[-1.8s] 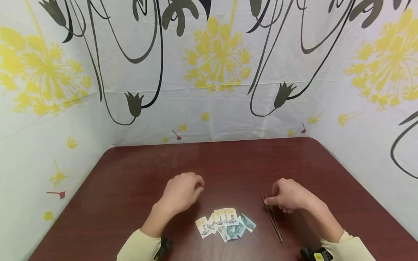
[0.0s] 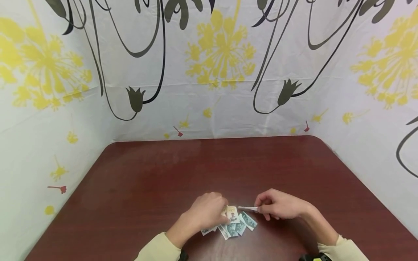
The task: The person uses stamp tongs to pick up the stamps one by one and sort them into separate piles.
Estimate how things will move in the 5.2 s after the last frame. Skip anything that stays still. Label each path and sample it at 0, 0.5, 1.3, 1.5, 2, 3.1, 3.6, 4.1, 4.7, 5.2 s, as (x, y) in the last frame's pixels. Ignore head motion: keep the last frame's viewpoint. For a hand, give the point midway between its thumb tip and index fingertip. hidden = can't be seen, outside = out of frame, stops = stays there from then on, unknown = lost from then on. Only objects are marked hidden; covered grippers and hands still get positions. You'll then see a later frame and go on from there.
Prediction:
metal stamp tongs: (263, 210) (261, 211) (259, 212) (258, 213) (257, 212) (262, 202) (260, 197) (253, 191) (244, 185) (240, 182)
white and orange stamp: (233, 214) (232, 214) (232, 214) (232, 214) (233, 215) (237, 201) (236, 197) (231, 190) (222, 183) (218, 180)
right hand: (262, 212) (262, 215) (258, 216) (258, 216) (257, 216) (260, 204) (258, 199) (253, 193) (243, 185) (238, 181)

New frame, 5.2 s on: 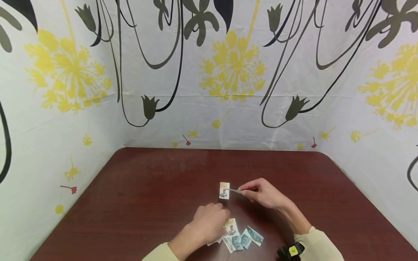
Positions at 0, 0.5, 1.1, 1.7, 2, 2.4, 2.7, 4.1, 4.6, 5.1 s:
metal stamp tongs: (246, 194) (242, 190) (235, 184) (228, 179) (226, 177) (222, 174) (220, 172) (212, 170) stops
white and orange stamp: (225, 191) (220, 187) (214, 182) (209, 178) (206, 176) (202, 174) (201, 172) (193, 171) stops
right hand: (244, 193) (240, 190) (234, 184) (227, 178) (225, 177) (221, 173) (219, 172) (211, 169) stops

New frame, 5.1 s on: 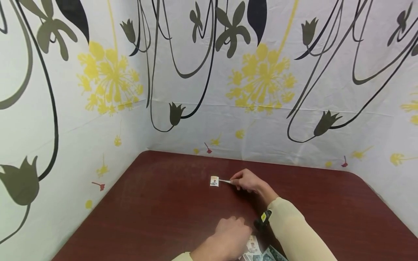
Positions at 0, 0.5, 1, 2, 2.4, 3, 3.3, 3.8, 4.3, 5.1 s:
metal stamp tongs: (233, 183) (242, 185) (246, 186) (257, 196) (263, 203) (270, 219) (274, 226) (277, 234) (279, 237) (277, 238)
right hand: (234, 181) (241, 184) (246, 185) (258, 195) (263, 203) (270, 220) (273, 227) (277, 235) (281, 239) (279, 242)

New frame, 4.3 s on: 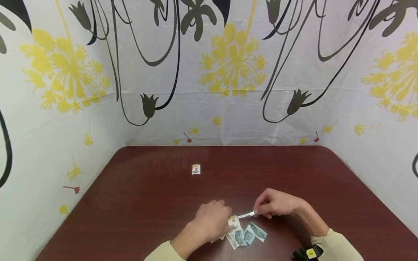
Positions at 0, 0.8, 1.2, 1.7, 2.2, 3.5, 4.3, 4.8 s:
metal stamp tongs: (258, 213) (256, 214) (257, 215) (258, 213) (259, 211) (254, 195) (251, 190) (248, 186)
white and orange stamp: (234, 223) (234, 223) (234, 221) (234, 220) (235, 216) (230, 195) (228, 190) (225, 187)
right hand: (260, 214) (259, 217) (259, 217) (260, 216) (260, 213) (254, 197) (251, 191) (248, 188)

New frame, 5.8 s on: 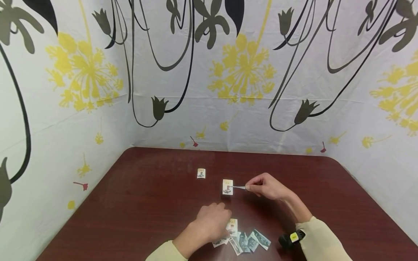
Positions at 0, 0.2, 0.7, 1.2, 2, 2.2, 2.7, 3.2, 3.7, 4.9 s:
metal stamp tongs: (250, 188) (248, 187) (246, 186) (243, 184) (238, 181) (237, 179) (235, 177) (233, 176) (230, 174) (224, 171)
white and orange stamp: (227, 187) (226, 186) (224, 185) (221, 183) (217, 180) (216, 178) (216, 176) (213, 175) (210, 174) (206, 172)
right hand: (250, 189) (249, 188) (246, 187) (243, 185) (238, 181) (237, 180) (236, 178) (233, 177) (230, 175) (224, 171)

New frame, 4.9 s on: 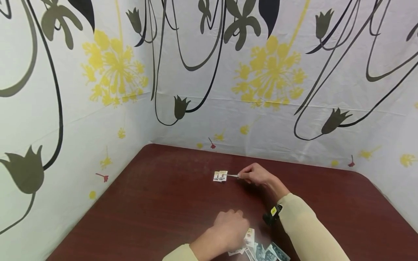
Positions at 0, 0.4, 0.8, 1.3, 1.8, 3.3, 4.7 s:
metal stamp tongs: (242, 177) (241, 178) (243, 178) (247, 178) (260, 183) (279, 231) (276, 236)
right hand: (242, 177) (242, 178) (243, 179) (248, 179) (260, 184) (280, 233) (279, 240)

